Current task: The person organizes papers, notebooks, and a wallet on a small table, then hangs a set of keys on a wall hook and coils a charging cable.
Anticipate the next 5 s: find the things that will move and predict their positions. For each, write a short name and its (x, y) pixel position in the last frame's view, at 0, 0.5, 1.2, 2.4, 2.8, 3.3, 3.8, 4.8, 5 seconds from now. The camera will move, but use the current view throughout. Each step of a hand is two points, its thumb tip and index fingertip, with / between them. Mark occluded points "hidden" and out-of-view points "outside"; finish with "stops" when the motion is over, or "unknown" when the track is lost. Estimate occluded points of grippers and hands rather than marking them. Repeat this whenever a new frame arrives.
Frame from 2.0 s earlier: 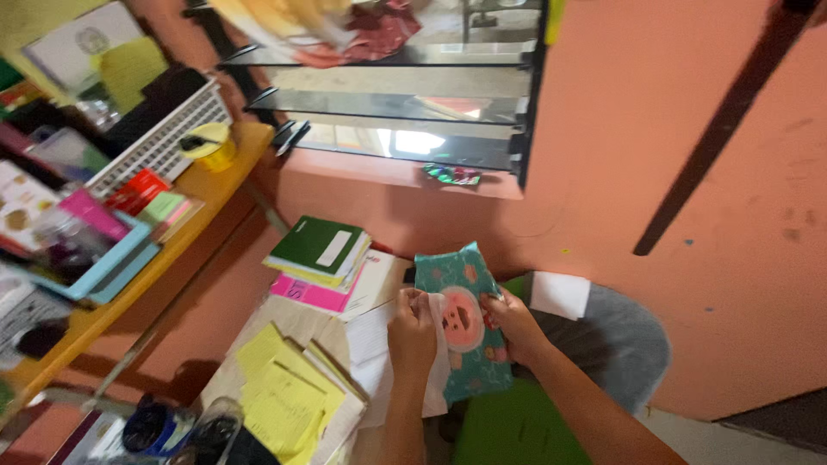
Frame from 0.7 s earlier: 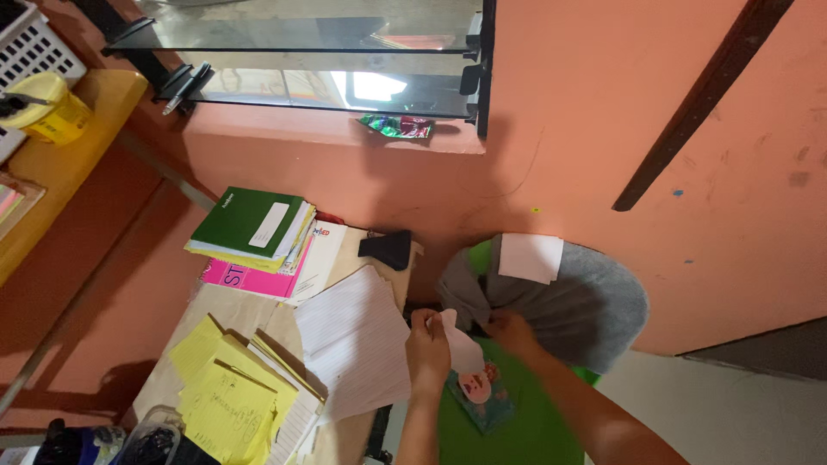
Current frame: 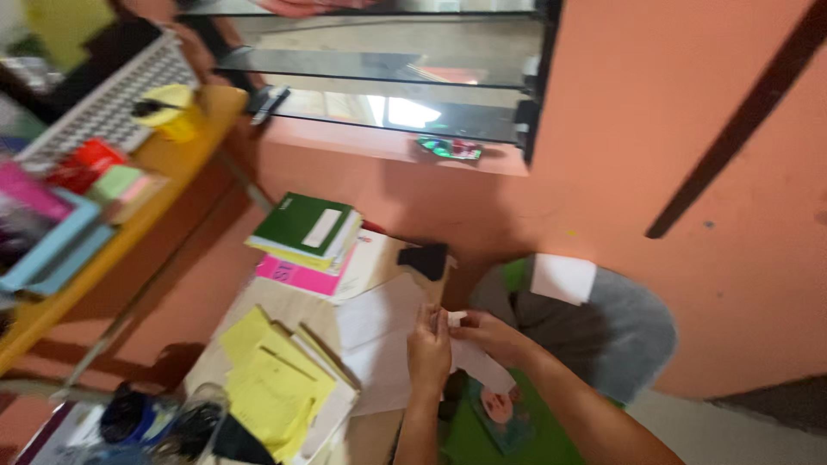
white wet wipe: (478, 359) (344, 346) (204, 337) (307, 295) stops
stack of yellow papers: (277, 394) (277, 394) (277, 394) (301, 375) (311, 381) (314, 388) (323, 398) (330, 407) (322, 408)
left hand: (442, 311)/(441, 311) (358, 319)/(335, 305) (231, 308)/(249, 316) (303, 383)/(271, 387) (306, 398)/(303, 394) (319, 408)/(309, 399) (336, 431)/(321, 418) (326, 435)/(324, 442) (332, 431)/(320, 436)
right hand: (451, 328)/(443, 327) (366, 297)/(361, 297) (322, 264)/(307, 262) (332, 275)/(336, 274) (338, 293)/(342, 284) (348, 353)/(357, 334) (363, 368)/(359, 339) (380, 375)/(380, 371) (367, 374)/(371, 366)

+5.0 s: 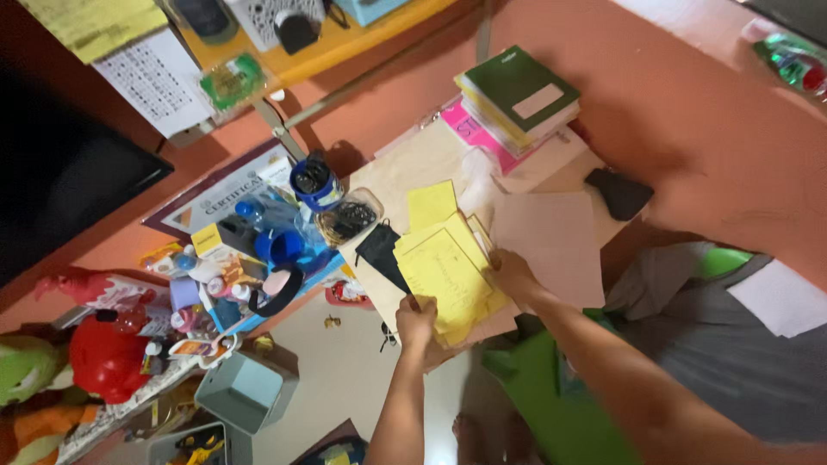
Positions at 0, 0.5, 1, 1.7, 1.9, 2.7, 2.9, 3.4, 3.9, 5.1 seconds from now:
stack of yellow papers: (448, 278) (456, 284) (452, 288) (455, 292) (455, 290) (475, 265) (473, 284) stops
small yellow note sheet: (432, 204) (432, 204) (432, 204) (432, 204) (432, 204) (447, 192) stops
left hand: (433, 300)/(418, 298) (440, 307)/(427, 305) (438, 300)/(423, 303) (435, 315)/(419, 309) (440, 310)/(434, 301) (419, 286)/(433, 280) (433, 288)/(430, 293) (419, 255)/(417, 247) (393, 228)/(371, 220) (380, 247)/(384, 238)
right hand: (486, 273)/(492, 269) (497, 275)/(488, 260) (487, 269)/(481, 263) (493, 273)/(498, 258) (484, 276)/(484, 268) (498, 273)/(485, 261) (496, 284)/(493, 260) (485, 253)/(489, 226) (442, 227)/(448, 208) (448, 258)/(454, 244)

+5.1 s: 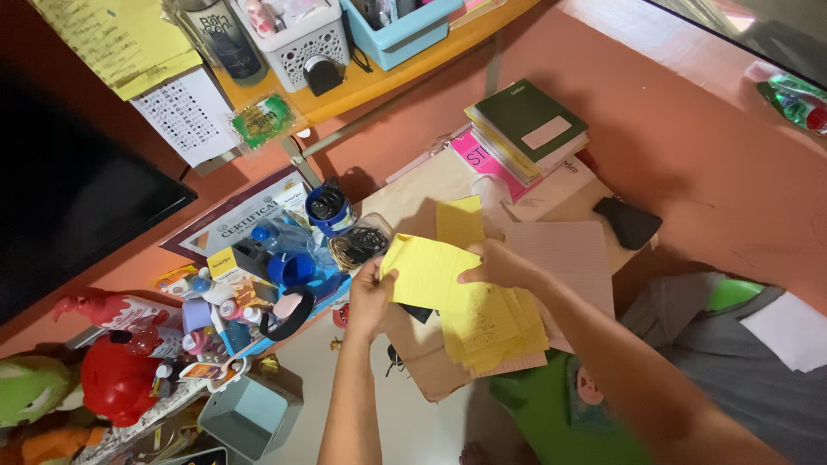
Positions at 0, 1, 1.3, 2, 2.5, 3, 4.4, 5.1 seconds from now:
stack of yellow papers: (491, 325) (491, 325) (491, 325) (491, 325) (491, 325) (491, 325) (484, 313) (441, 303)
small yellow lined sheet: (429, 273) (436, 263) (434, 266) (394, 269) (400, 291) (416, 273) (399, 321) hidden
small yellow note sheet: (460, 221) (460, 221) (460, 221) (459, 230) (447, 201) (425, 261) (399, 322) hidden
left hand: (395, 270)/(398, 260) (390, 252)/(394, 260) (388, 254)/(389, 259) (368, 272)/(363, 260) (373, 285)/(371, 273) (393, 263)/(385, 261) (387, 318)/(370, 304) (391, 285)/(410, 270)
right hand: (461, 282)/(466, 267) (476, 237)/(480, 245) (469, 239)/(475, 247) (469, 241)/(476, 244) (464, 216)/(463, 210) (451, 267)/(448, 261) (485, 270)/(474, 254) (429, 256)/(426, 237)

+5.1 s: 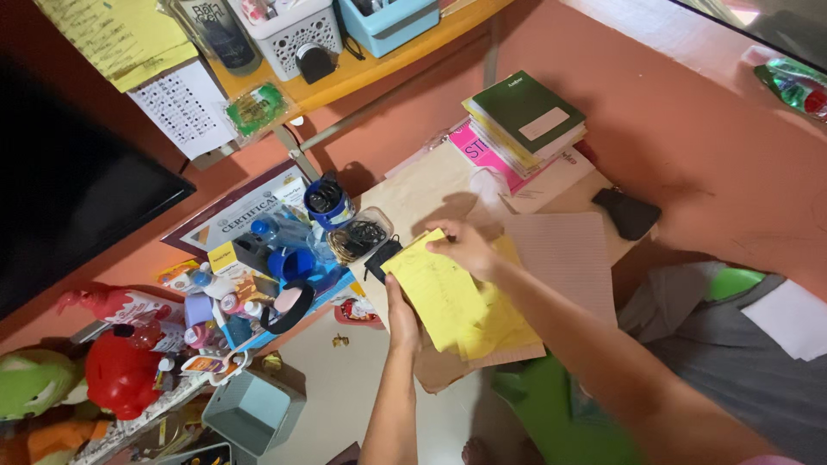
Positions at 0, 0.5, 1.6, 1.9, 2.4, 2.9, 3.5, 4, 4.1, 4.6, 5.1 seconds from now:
stack of yellow papers: (437, 291) (419, 280) (438, 285) (435, 278) (421, 277) (419, 281) (426, 287) (429, 305) (429, 304) (427, 296) (424, 279)
folded yellow paper scrap: hidden hidden hidden (455, 234) (456, 249) (451, 248) (453, 233) (407, 226) (398, 228) (473, 197) (567, 221)
left hand: (390, 277)/(409, 263) (403, 271)/(382, 262) (421, 277)/(408, 253) (414, 272)/(391, 256) (397, 271)/(384, 259) (393, 271)/(385, 259) (404, 277)/(400, 247) (410, 282)/(413, 252) (410, 285)/(413, 253) (409, 273)/(410, 245) (399, 271)/(397, 252)
right hand: (428, 248)/(425, 230) (444, 247)/(443, 249) (442, 266)/(432, 253) (455, 261)/(438, 249) (457, 227)/(440, 238) (445, 234)/(433, 240) (442, 238)/(442, 234) (432, 258)/(430, 240) (430, 259)/(426, 243) (491, 197)/(490, 206) (570, 240)/(563, 241)

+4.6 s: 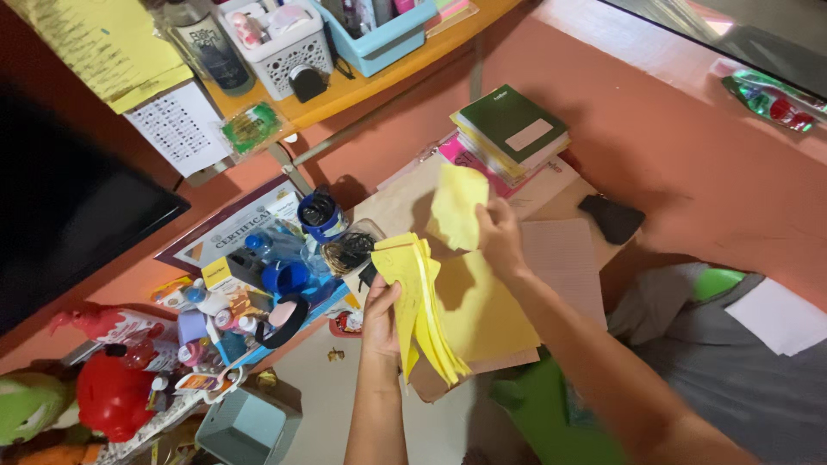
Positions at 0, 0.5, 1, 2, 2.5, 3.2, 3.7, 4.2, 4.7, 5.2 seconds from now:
stack of yellow papers: (417, 304) (412, 289) (405, 291) (420, 281) (395, 294) (386, 301) (387, 299) (401, 298) (421, 291) (422, 293)
folded yellow paper scrap: (459, 207) (554, 227) (554, 252) stops
large folded yellow sheet: (485, 310) (485, 310) (485, 301) (444, 266) (405, 279) (390, 285) (392, 282) (411, 278) hidden hidden
white notepad with doodles: hidden hidden hidden (499, 339) (482, 313) (481, 313) (481, 316) (464, 296) (459, 268) (445, 286)
left hand: (400, 282)/(400, 255) (390, 282)/(389, 264) (384, 285)/(382, 269) (385, 287)/(377, 269) (366, 300)/(379, 281) (360, 308)/(373, 288) (362, 307)/(373, 287) (371, 301)/(384, 282) (390, 296)/(388, 277) (394, 294)/(396, 276)
right hand: (478, 207)/(477, 215) (557, 246)/(550, 247) (489, 284)/(501, 281) (425, 267)/(408, 241) (482, 309)/(505, 274) (479, 297)/(503, 270) (480, 308)/(499, 271) (459, 262)/(458, 245) (436, 227)/(424, 228) (415, 233)/(399, 246)

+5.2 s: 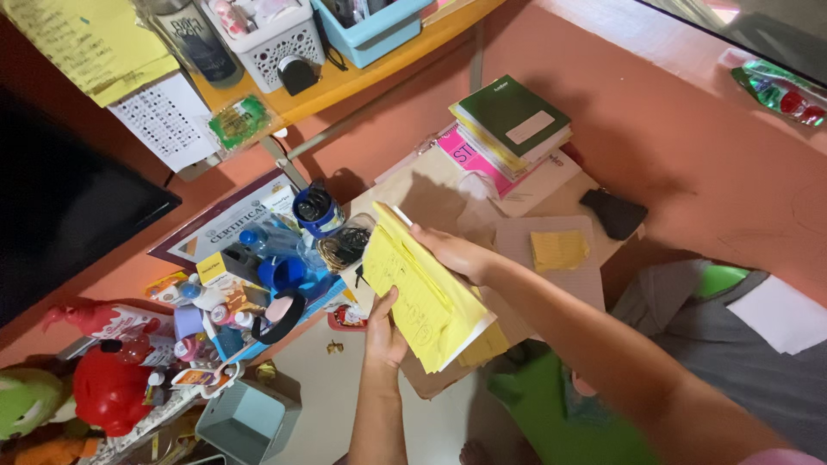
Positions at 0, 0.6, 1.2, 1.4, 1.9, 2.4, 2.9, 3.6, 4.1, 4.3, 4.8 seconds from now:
stack of yellow papers: (423, 288) (391, 291) (401, 291) (414, 269) (402, 283) (391, 289) (408, 289) (418, 280) (417, 284) (413, 274) (422, 275)
yellow handwritten sheets: (483, 346) (469, 315) (447, 218) (424, 249) (402, 283) hidden hidden hidden hidden hidden hidden
bundle of pale lined pads: hidden hidden (487, 328) (487, 328) (487, 328) (488, 307) (479, 260) (443, 248) (441, 257) (442, 243) (459, 246)
left hand: (394, 289)/(397, 271) (367, 295)/(379, 278) (389, 290)/(369, 283) (393, 282)/(371, 273) (392, 286)/(370, 278) (373, 295)/(353, 284) (383, 295)/(380, 278) (391, 288)/(390, 269) (394, 288)/(390, 264) (379, 288)/(390, 268) (380, 292)/(393, 269)
right hand: (416, 227)/(399, 240) (469, 310)/(484, 276) (465, 220)/(459, 208) (441, 238)/(430, 218) (437, 264)/(440, 244) (504, 288)/(508, 275) (486, 250)/(481, 242) (439, 242)/(425, 238) (440, 263)/(421, 248) (452, 243)/(434, 234) (464, 242)/(440, 231)

